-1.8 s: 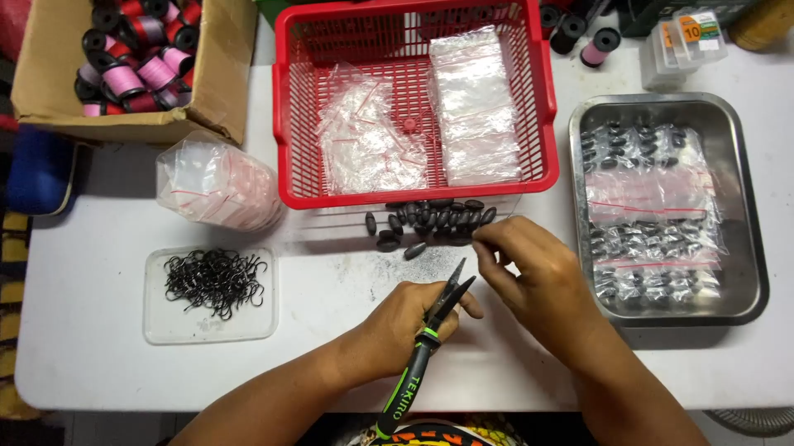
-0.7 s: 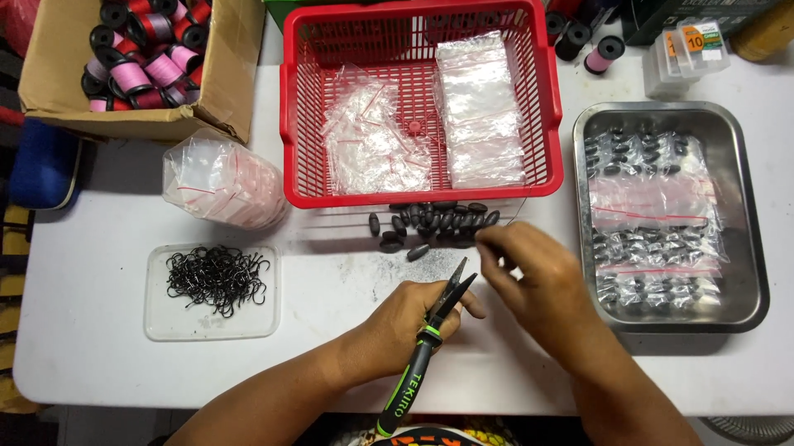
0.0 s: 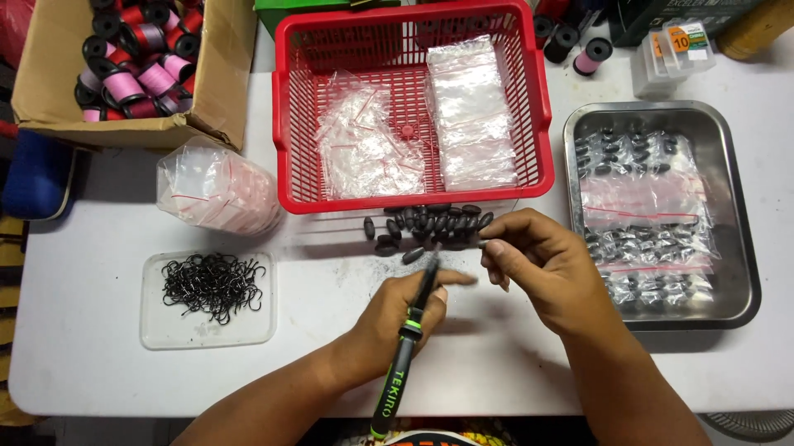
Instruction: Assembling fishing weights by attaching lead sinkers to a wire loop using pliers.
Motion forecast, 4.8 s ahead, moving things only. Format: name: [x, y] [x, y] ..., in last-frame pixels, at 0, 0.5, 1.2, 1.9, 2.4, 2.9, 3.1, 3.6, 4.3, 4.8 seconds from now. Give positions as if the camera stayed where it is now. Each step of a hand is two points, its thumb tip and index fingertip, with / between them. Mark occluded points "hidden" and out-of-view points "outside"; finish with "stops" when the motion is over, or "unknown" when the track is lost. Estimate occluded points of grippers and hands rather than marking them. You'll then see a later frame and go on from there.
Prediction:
black and green long-nose pliers: [409, 334] [399, 325] [425, 342] [425, 343] [425, 341] [426, 342] [424, 340] [426, 344] [420, 340] [426, 338]
dark oval lead sinker: [484, 244] [463, 246] [451, 285] [474, 245] [455, 279] [474, 256] [471, 253] [475, 251] [478, 253] [463, 269]
left hand: [441, 297]/[472, 290] [439, 284]/[459, 240] [436, 326]/[435, 329] [432, 326]/[469, 319] [438, 323]/[434, 326] [439, 324]/[466, 321] [436, 323]/[467, 318] [440, 326]/[469, 322] [436, 318]/[468, 317] [438, 321]/[465, 315]
right hand: [491, 247]/[483, 239] [468, 255]/[458, 245] [458, 295]/[449, 285] [477, 256]/[470, 245] [461, 289]/[451, 280] [472, 264]/[468, 251] [472, 263]/[467, 249] [471, 255]/[470, 247] [486, 256]/[478, 248] [464, 273]/[462, 271]

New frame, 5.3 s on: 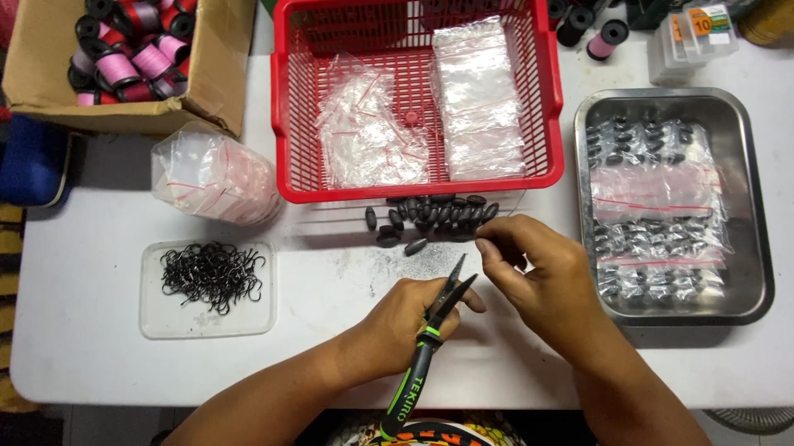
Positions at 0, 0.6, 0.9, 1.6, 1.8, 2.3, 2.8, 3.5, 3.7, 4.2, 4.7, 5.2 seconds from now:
black and green long-nose pliers: [428, 337] [406, 327] [408, 325] [428, 341] [424, 341] [424, 337] [432, 339] [425, 334] stops
dark oval lead sinker: [481, 238] [467, 240] [471, 239] [455, 281] [474, 248] [475, 243] [485, 240] [477, 247] [463, 264] [460, 276] [464, 264] [463, 265]
left hand: [439, 319]/[474, 315] [442, 285]/[464, 237] [442, 287]/[465, 235] [445, 319]/[440, 327] [436, 321]/[470, 318] [434, 318]/[470, 314] [442, 325]/[475, 316] [434, 320]/[471, 315] [436, 319]/[467, 314] [442, 318]/[438, 321] [432, 323]/[468, 316] [439, 321]/[468, 315]
right hand: [481, 246]/[477, 237] [472, 248]/[467, 241] [475, 247]/[471, 241] [466, 288]/[454, 279] [472, 257]/[469, 242] [481, 252]/[473, 242] [481, 246]/[479, 237] [482, 250]/[474, 246] [466, 271]/[461, 266] [465, 284]/[453, 277] [469, 268]/[462, 266] [468, 273]/[459, 269]

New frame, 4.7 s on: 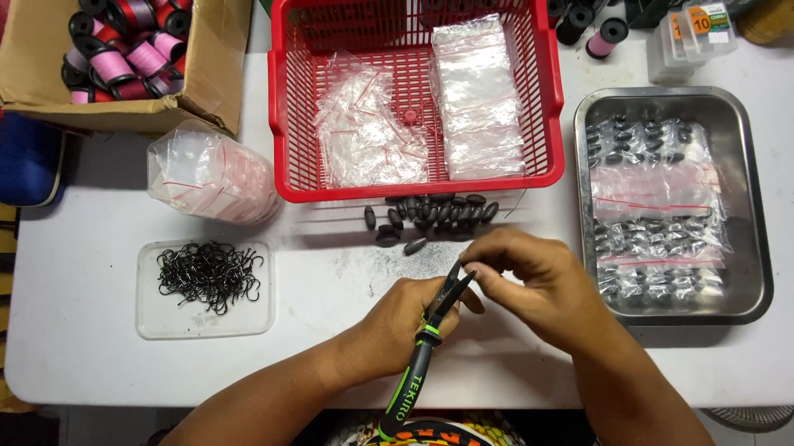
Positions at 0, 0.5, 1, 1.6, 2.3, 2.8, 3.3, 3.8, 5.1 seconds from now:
dark oval lead sinker: [466, 264] [465, 265] [462, 273] [458, 282] [485, 228] [472, 239] [484, 229] [496, 234] [472, 238]
left hand: [434, 323]/[470, 316] [440, 321]/[470, 315] [440, 322]/[471, 315] [441, 319]/[440, 323] [435, 323]/[475, 317] [445, 286]/[461, 232] [449, 292]/[476, 256] [449, 288]/[478, 271] [447, 291]/[464, 233]
right hand: [472, 268]/[464, 266] [470, 273]/[461, 269] [471, 278]/[458, 271] [466, 289]/[452, 280] [487, 237]/[483, 227] [476, 242]/[471, 234] [495, 222]/[480, 222] [503, 219]/[484, 233] [477, 226]/[466, 237]

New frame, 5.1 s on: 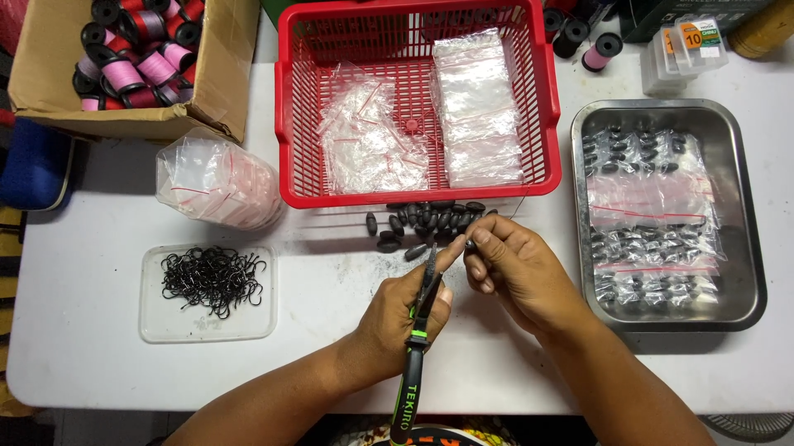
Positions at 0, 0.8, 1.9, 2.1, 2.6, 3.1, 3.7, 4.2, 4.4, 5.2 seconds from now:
dark oval lead sinker: [471, 244] [480, 232] [461, 276] [469, 263] [492, 239] [498, 236] [495, 242] [480, 251] [472, 256] [465, 268]
left hand: [447, 296]/[463, 239] [453, 299]/[478, 264] [452, 317]/[446, 330] [458, 309]/[477, 317] [452, 315]/[481, 322] [453, 310]/[479, 318] [454, 310]/[478, 318] [456, 308]/[478, 318] [456, 304]/[478, 318] [458, 305]/[439, 327]
right hand: [477, 233]/[466, 243] [488, 233]/[485, 227] [463, 288]/[458, 274] [464, 272]/[469, 256] [487, 250]/[489, 235] [495, 245]/[492, 227] [492, 248]/[484, 239] [476, 264]/[472, 238] [473, 266]/[465, 247] [458, 277]/[462, 269]

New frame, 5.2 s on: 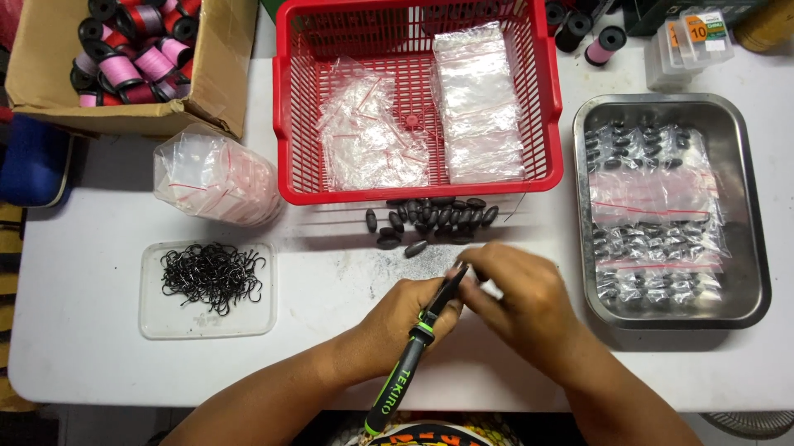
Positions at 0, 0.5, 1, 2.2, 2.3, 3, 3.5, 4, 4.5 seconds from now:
dark oval lead sinker: [464, 265] [462, 268] [464, 260] [492, 228] [493, 226] [482, 229] [465, 256] [466, 260] [518, 219]
left hand: [458, 303]/[439, 325] [452, 311]/[442, 327] [456, 305]/[473, 311] [457, 306]/[481, 319] [459, 303]/[482, 320] [460, 306]/[483, 322] [454, 304]/[448, 324] [459, 302]/[476, 321] [458, 303]/[479, 322]
right hand: [458, 274]/[461, 266] [450, 280]/[459, 273] [455, 269]/[469, 264] [487, 236]/[492, 230] [494, 235]/[487, 225] [487, 243]/[479, 223] [463, 265]/[468, 251] [464, 264]/[469, 254] [519, 226]/[511, 213]

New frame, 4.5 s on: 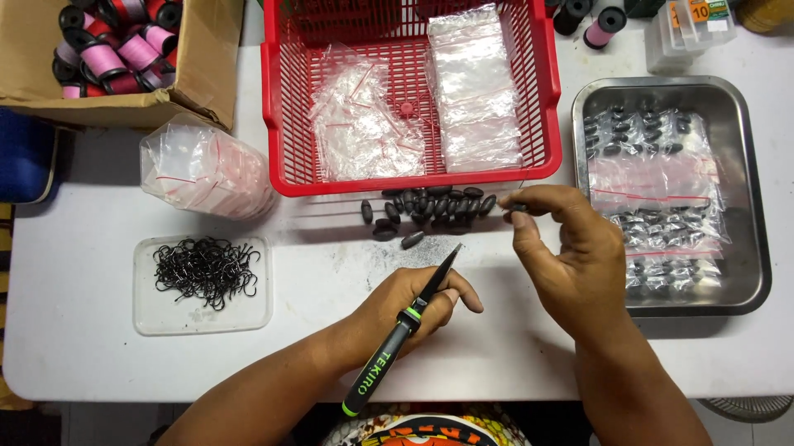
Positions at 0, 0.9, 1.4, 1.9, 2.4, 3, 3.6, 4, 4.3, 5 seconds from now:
black and green long-nose pliers: [407, 321] [415, 319] [414, 320] [402, 328] [418, 336] [419, 340] [415, 332] [420, 332] [415, 328] [437, 308]
dark oval lead sinker: [517, 207] [457, 248] [475, 227] [471, 226] [470, 224] [474, 222] [481, 226] [461, 256] [460, 254] [531, 205]
left hand: [457, 294]/[478, 313] [455, 295]/[447, 319] [450, 296]/[472, 310] [436, 276]/[448, 219] [450, 295]/[460, 223] [452, 300]/[472, 237] [448, 289]/[468, 296] [449, 300]/[439, 316] [450, 297]/[444, 313] [428, 316]/[451, 244]
right hand: [519, 215]/[510, 202] [452, 257]/[450, 240] [471, 228]/[469, 218] [479, 220]/[464, 215] [479, 219]/[472, 228] [486, 214]/[474, 224] [495, 228]/[482, 224] [458, 262]/[463, 252] [457, 261]/[462, 250] [532, 205]/[533, 200]

